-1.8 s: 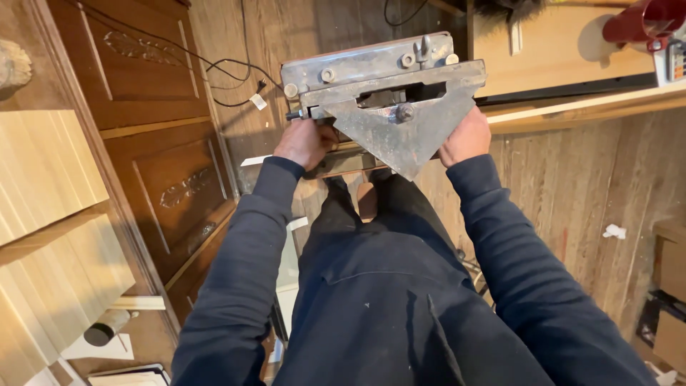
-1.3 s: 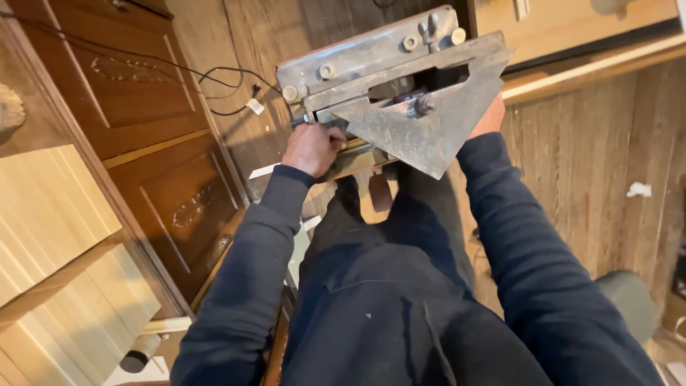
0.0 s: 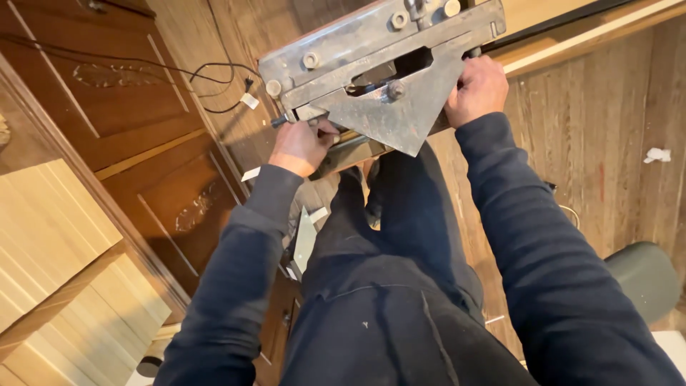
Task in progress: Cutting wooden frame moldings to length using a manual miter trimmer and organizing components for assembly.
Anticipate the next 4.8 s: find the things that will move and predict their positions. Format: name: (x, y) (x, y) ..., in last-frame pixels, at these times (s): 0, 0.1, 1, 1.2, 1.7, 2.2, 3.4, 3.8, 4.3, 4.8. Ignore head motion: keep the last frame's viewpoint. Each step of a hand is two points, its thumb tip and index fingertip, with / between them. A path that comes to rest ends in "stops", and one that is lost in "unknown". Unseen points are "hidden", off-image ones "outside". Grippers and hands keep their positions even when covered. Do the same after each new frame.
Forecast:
left hand: (330, 138)/(332, 134) (327, 138)/(331, 135) (327, 138)/(332, 135) (328, 138)/(332, 134) (329, 138)/(330, 136) (326, 135)/(317, 144) (333, 139)/(335, 137) stops
right hand: (441, 71)/(450, 79) (441, 71)/(451, 81) (449, 67)/(456, 85) (449, 67)/(456, 86) (447, 68)/(456, 86) (444, 72)/(453, 85) (439, 74)/(438, 68) (434, 74)/(437, 71) (435, 75)/(439, 73) (437, 74)/(442, 74)

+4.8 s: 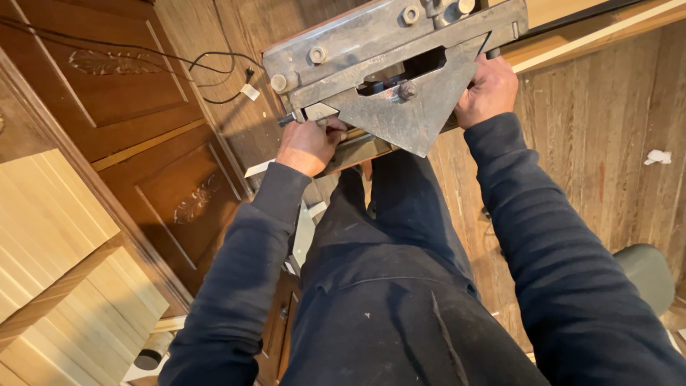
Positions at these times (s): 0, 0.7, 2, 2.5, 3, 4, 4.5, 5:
long pale wooden molding strip: (557, 53) (568, 50) (636, 19) outside (674, 13) outside outside outside
short mitered wooden molding piece: (345, 136) (323, 144) (411, 170) (418, 167) (423, 164) (437, 160) stops
short mitered wooden molding piece: hidden hidden (414, 170) (421, 167) (426, 165) (442, 162) stops
left hand: (337, 132)/(340, 132) (315, 144)/(314, 140) (433, 136)/(431, 127) (432, 141)/(428, 103) (445, 134)/(432, 110) (452, 124)/(447, 120) (454, 122)/(453, 125) (450, 126)/(436, 114)
right hand: (447, 71)/(453, 70) (454, 77)/(456, 71) (463, 73)/(464, 61) (492, 84)/(503, 89) (467, 86)/(477, 94) (469, 83)/(474, 91) (473, 82)/(472, 91) (467, 85)/(482, 91)

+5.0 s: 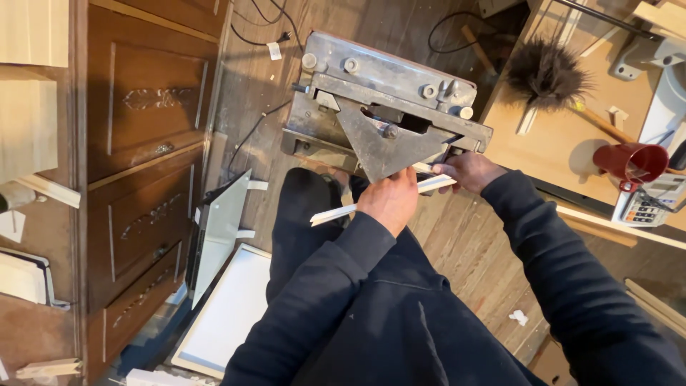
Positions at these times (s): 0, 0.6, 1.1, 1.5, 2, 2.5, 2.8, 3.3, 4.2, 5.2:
long pale wooden molding strip: (579, 214) (576, 215) (581, 218) (588, 218) (578, 211) (552, 215) (553, 216) (559, 210) (580, 211) (559, 229)
short mitered wooden molding piece: (382, 199) (380, 199) (381, 199) (382, 212) outside outside outside (487, 283) (521, 134) (399, 285)
short mitered wooden molding piece: (384, 203) (382, 203) (383, 202) (385, 216) outside outside outside (496, 301) (529, 127) (523, 143)
left hand: (407, 185)/(403, 171) (406, 183)/(401, 172) (408, 183)/(402, 172) (413, 204)/(408, 192) outside/(343, 378) outside outside (456, 341)/(460, 326) (515, 131)/(513, 118) (380, 281)/(372, 275)
right hand: (435, 169)/(442, 181) (433, 170)/(439, 182) (435, 165)/(440, 177) (436, 167)/(449, 181) (437, 164)/(441, 174) (437, 166)/(444, 174) (438, 163)/(450, 174) (434, 163)/(438, 174) (459, 169)/(457, 167) (450, 186)/(462, 203)

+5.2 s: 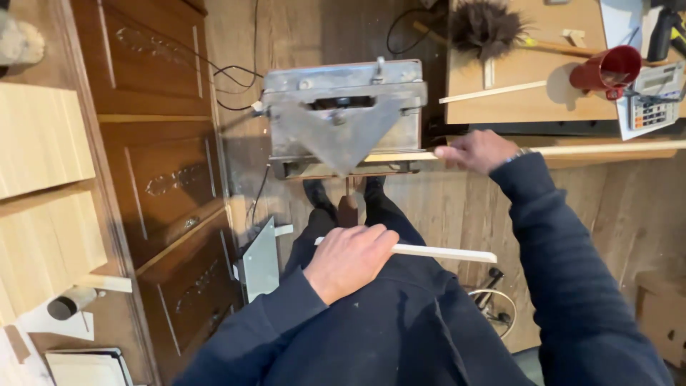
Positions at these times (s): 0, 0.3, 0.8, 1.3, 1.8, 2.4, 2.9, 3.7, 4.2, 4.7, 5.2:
long pale wooden molding strip: (552, 151) (535, 202) (502, 198) (497, 138) (489, 139) (449, 143) (431, 143) (441, 142) (445, 140) (429, 143) (410, 152)
short mitered wooden molding piece: (407, 249) (365, 229) (243, 188) (268, 149) (244, 144) (250, 150) (259, 151) (182, 160) (240, 150) (270, 151) (264, 155)
left hand: (390, 251)/(380, 248) (354, 229)/(360, 211) (232, 189)/(238, 183) (242, 152)/(249, 151) (249, 150)/(243, 133) (241, 158)/(255, 145) (244, 157)/(258, 147) (191, 170)/(192, 157) (241, 153)/(241, 145) (261, 154)/(265, 150) (264, 155)/(265, 151)
right hand: (434, 152)/(455, 165) (398, 203)/(411, 205) (420, 188)/(431, 191) (418, 138)/(437, 140) (422, 141)/(434, 138) (431, 141)/(434, 133) (432, 141)/(437, 132) (435, 140)/(438, 135) (436, 139)/(437, 138) (427, 136)/(431, 131) (278, 189)/(279, 158)

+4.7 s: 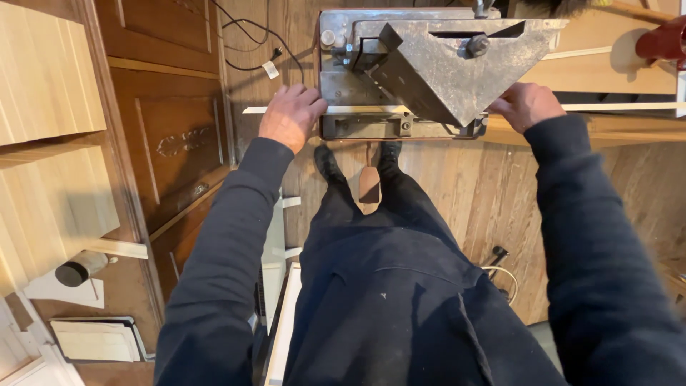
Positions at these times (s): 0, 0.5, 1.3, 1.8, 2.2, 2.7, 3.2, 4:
long pale wooden molding strip: (504, 108) (500, 114) (449, 123) (437, 122) (460, 120) (471, 118) stops
short mitered wooden molding piece: (325, 109) (323, 113) (327, 114) (322, 113) (335, 112) stops
left hand: (315, 113)/(320, 108) (317, 114)/(319, 110) (311, 109)/(314, 104) (253, 126)/(245, 108) (272, 119)/(264, 108) (277, 111)/(271, 106) stops
right hand: (491, 103)/(494, 98) (342, 152)/(349, 116) (339, 140)/(347, 111) (339, 136)/(347, 110) (344, 136)/(352, 112) (345, 138)/(355, 113) (346, 138)/(357, 114) (351, 143)/(358, 115)

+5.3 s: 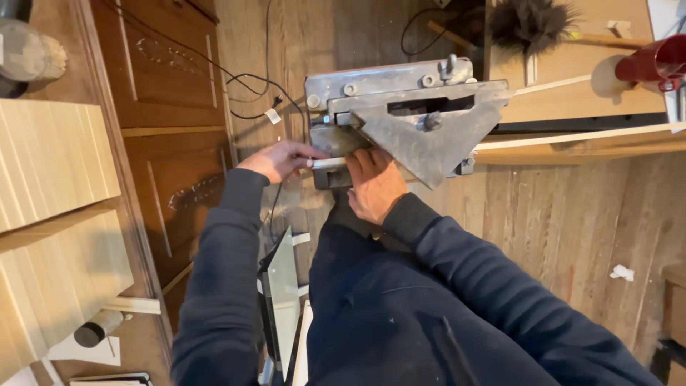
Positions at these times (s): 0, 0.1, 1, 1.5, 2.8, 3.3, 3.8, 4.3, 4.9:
long pale wooden molding strip: (531, 142) (532, 138) (528, 139) (529, 136) (520, 132) (521, 134) (523, 136) (521, 136) (526, 136)
right hand: (350, 194)/(350, 159) (351, 193)/(351, 156) (457, 137)/(466, 130) (459, 134)/(466, 131) (450, 131)/(451, 122) (446, 128)/(449, 125) (448, 130)/(450, 130) (448, 130)/(452, 134) (452, 133)/(455, 129)

